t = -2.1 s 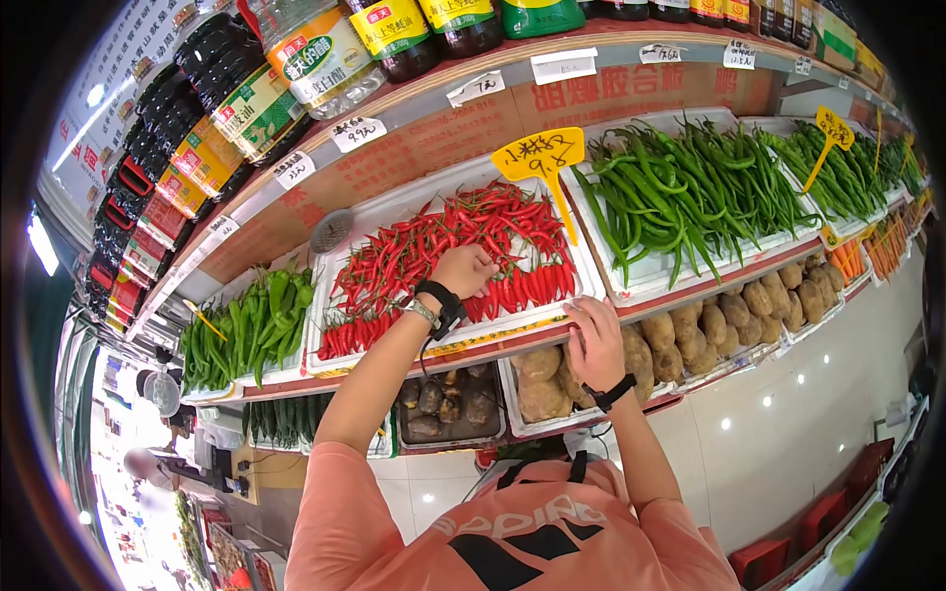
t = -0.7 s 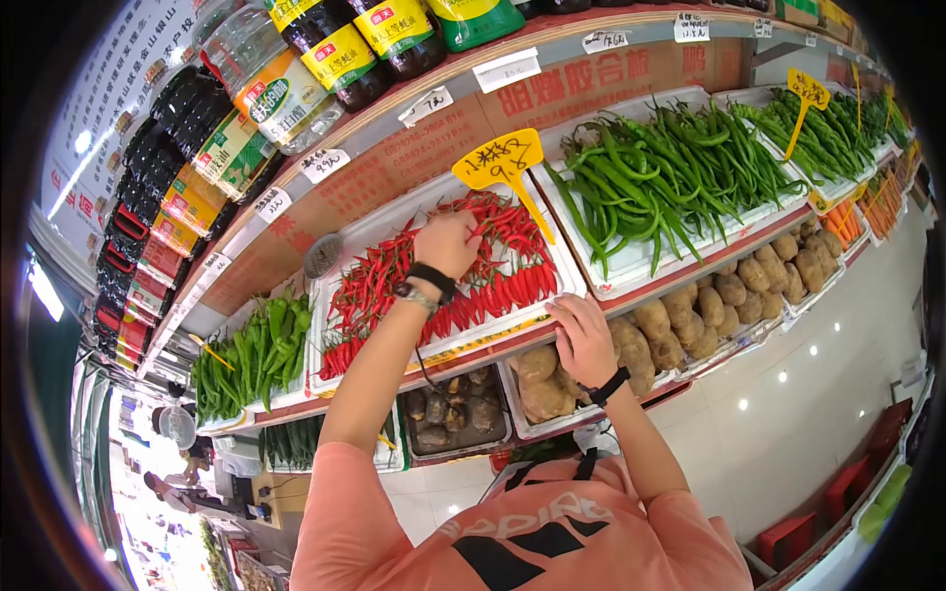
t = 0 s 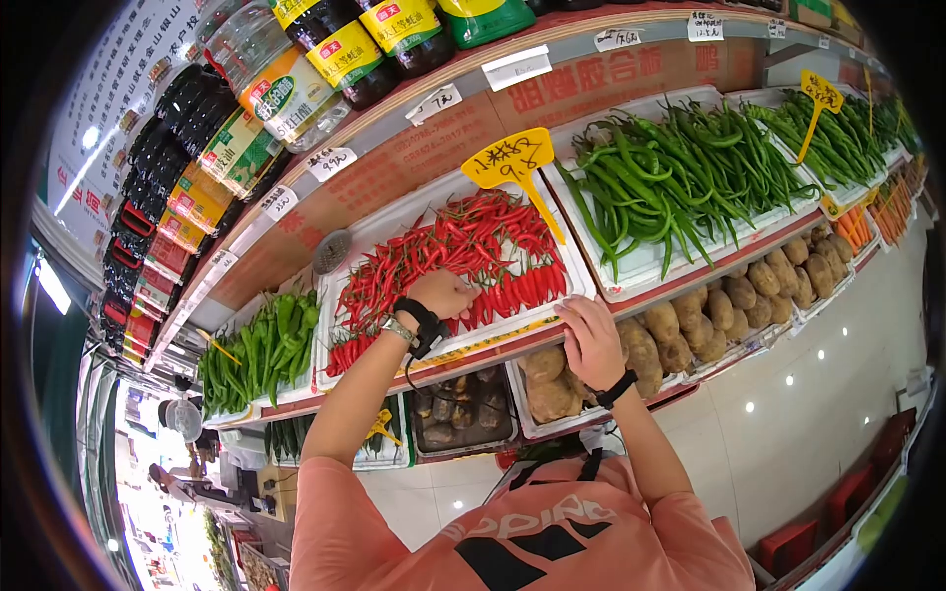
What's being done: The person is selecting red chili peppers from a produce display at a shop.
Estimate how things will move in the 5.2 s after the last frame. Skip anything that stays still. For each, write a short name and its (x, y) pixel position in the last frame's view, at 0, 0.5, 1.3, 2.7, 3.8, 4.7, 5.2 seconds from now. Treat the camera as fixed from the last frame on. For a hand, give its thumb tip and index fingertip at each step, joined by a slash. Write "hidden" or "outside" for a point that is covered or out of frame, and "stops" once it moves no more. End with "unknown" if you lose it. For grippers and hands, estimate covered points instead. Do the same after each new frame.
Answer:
left hand: (479, 290)/(466, 303) (489, 239)/(477, 232) (453, 242)/(443, 244) (474, 254)/(475, 239) (441, 312)/(442, 305) (458, 268)/(450, 244) (458, 263)/(457, 258)

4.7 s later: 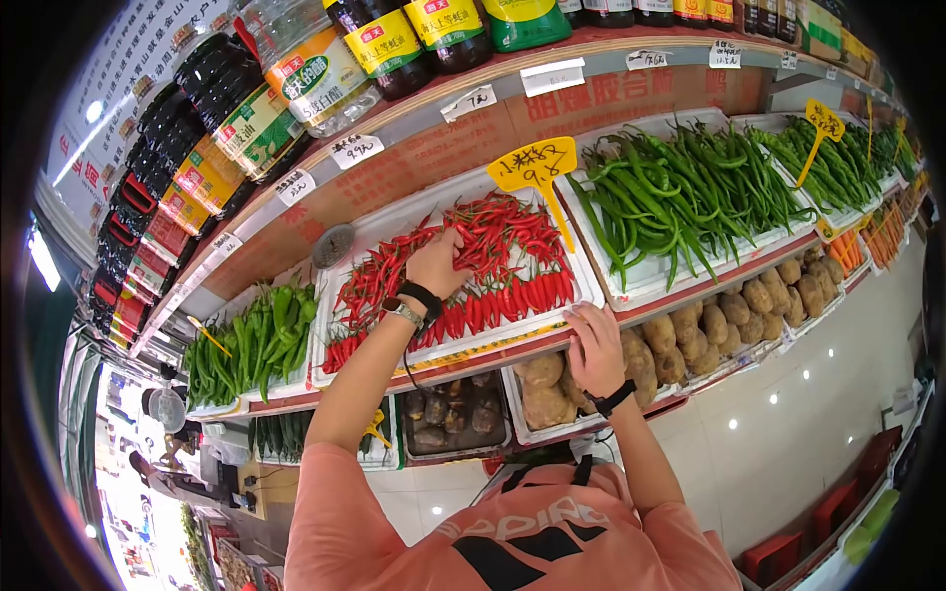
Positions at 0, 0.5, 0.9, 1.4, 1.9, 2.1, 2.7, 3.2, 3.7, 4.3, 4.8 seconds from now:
small red chili pepper: hidden hidden hidden hidden hidden hidden (459, 283) (456, 318) hidden hidden hidden
left hand: (467, 270)/(461, 245) (467, 265)/(466, 260) (477, 275)/(480, 262) (485, 268)/(492, 257) (459, 279)/(466, 270) (464, 285)/(473, 275) (455, 291)/(457, 277) (461, 313)/(452, 306) (435, 255)/(431, 248) (459, 256)/(441, 253) (444, 245)/(433, 241)

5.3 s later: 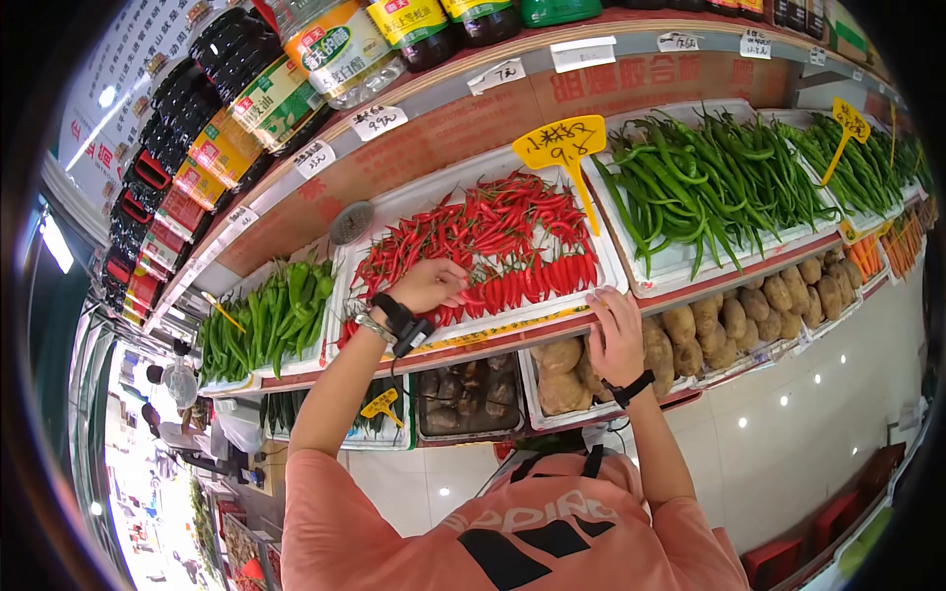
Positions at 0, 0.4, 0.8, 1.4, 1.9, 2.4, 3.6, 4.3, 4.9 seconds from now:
small red chili pepper: hidden hidden hidden hidden (437, 258) (458, 302) hidden hidden hidden
small red chili pepper: hidden hidden hidden hidden hidden hidden (405, 233) (431, 288) hidden
left hand: (461, 286)/(466, 279) (465, 282)/(466, 274) (450, 245)/(447, 230) (458, 232)/(453, 218) (438, 249)/(439, 244) (464, 286)/(455, 286) (419, 250)/(414, 246) (437, 289)/(434, 275) (428, 244)/(423, 243)

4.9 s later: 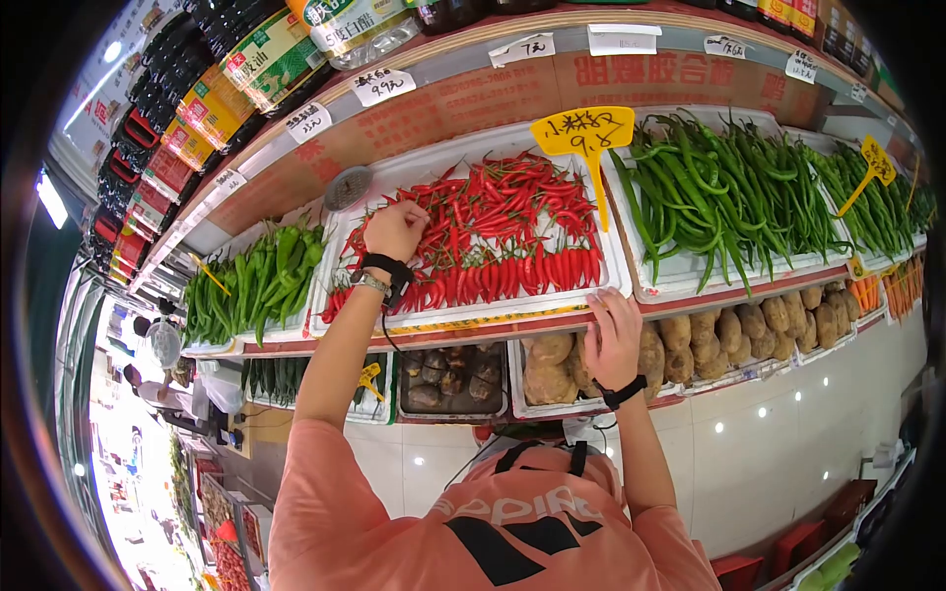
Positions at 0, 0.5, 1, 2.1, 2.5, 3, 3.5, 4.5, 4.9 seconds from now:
small red chili pepper: hidden hidden hidden hidden (316, 275) (278, 303) stops
left hand: (425, 219)/(420, 217) (334, 229)/(336, 216) (322, 276)/(321, 269) (335, 353)/(322, 328) stops
right hand: (595, 324)/(592, 299) (594, 326)/(591, 298) (593, 324)/(591, 295) (361, 273)/(351, 262) (374, 259)/(370, 255) (330, 280)/(331, 276) (366, 245)/(358, 233) (386, 244)/(377, 237) (368, 240)/(368, 235)

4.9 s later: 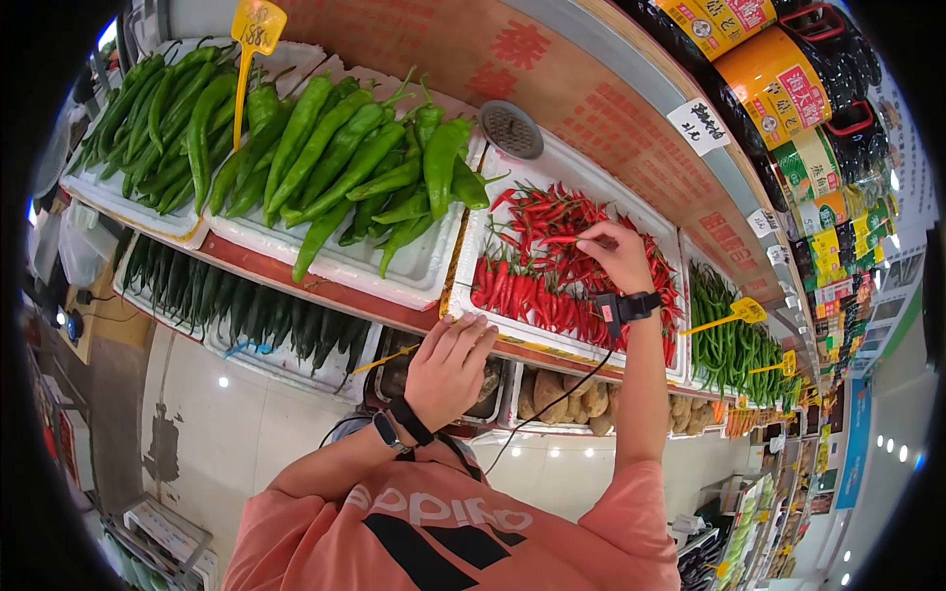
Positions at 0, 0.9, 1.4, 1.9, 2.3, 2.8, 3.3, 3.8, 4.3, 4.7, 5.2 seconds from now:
small red chili pepper: hidden hidden hidden (619, 243) (608, 316) hidden hidden hidden hidden hidden hidden
small red chili pepper: hidden hidden hidden hidden hidden hidden (624, 263) (598, 321) hidden hidden hidden
small red chili pepper: hidden hidden hidden hidden hidden hidden hidden hidden hidden (615, 254) (589, 314)
right hand: (581, 245)/(582, 239) (590, 252)/(589, 232) (590, 254)/(588, 238) (632, 250)/(637, 244) (617, 316)/(620, 305) (601, 294)/(610, 282) (643, 258)/(641, 260) (605, 304)/(607, 309) (614, 266)/(606, 254) (629, 253)/(638, 241) (599, 306)/(602, 292)

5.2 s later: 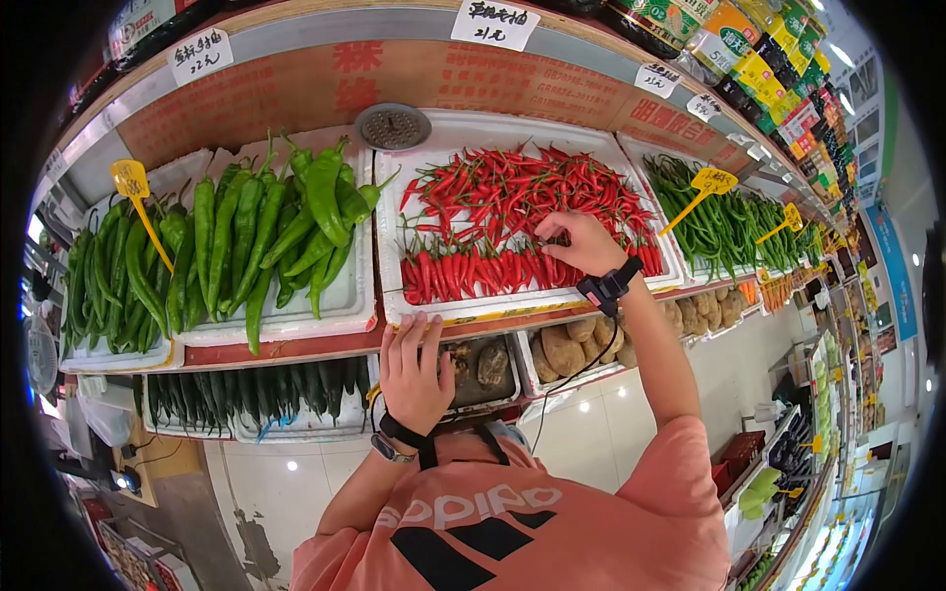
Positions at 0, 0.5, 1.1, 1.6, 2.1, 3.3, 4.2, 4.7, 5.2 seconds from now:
small red chili pepper: hidden (534, 215) (536, 249) hidden hidden hidden hidden hidden hidden
small red chili pepper: hidden hidden hidden hidden hidden (507, 228) (525, 254) (525, 266) hidden
right hand: (543, 248)/(539, 233) (538, 212)/(542, 207) (543, 213)/(543, 212) (539, 208)/(539, 200) (533, 212)/(536, 207) (523, 221)/(511, 217) (524, 223)/(518, 220) (520, 214)/(509, 199) (493, 217)/(493, 205)

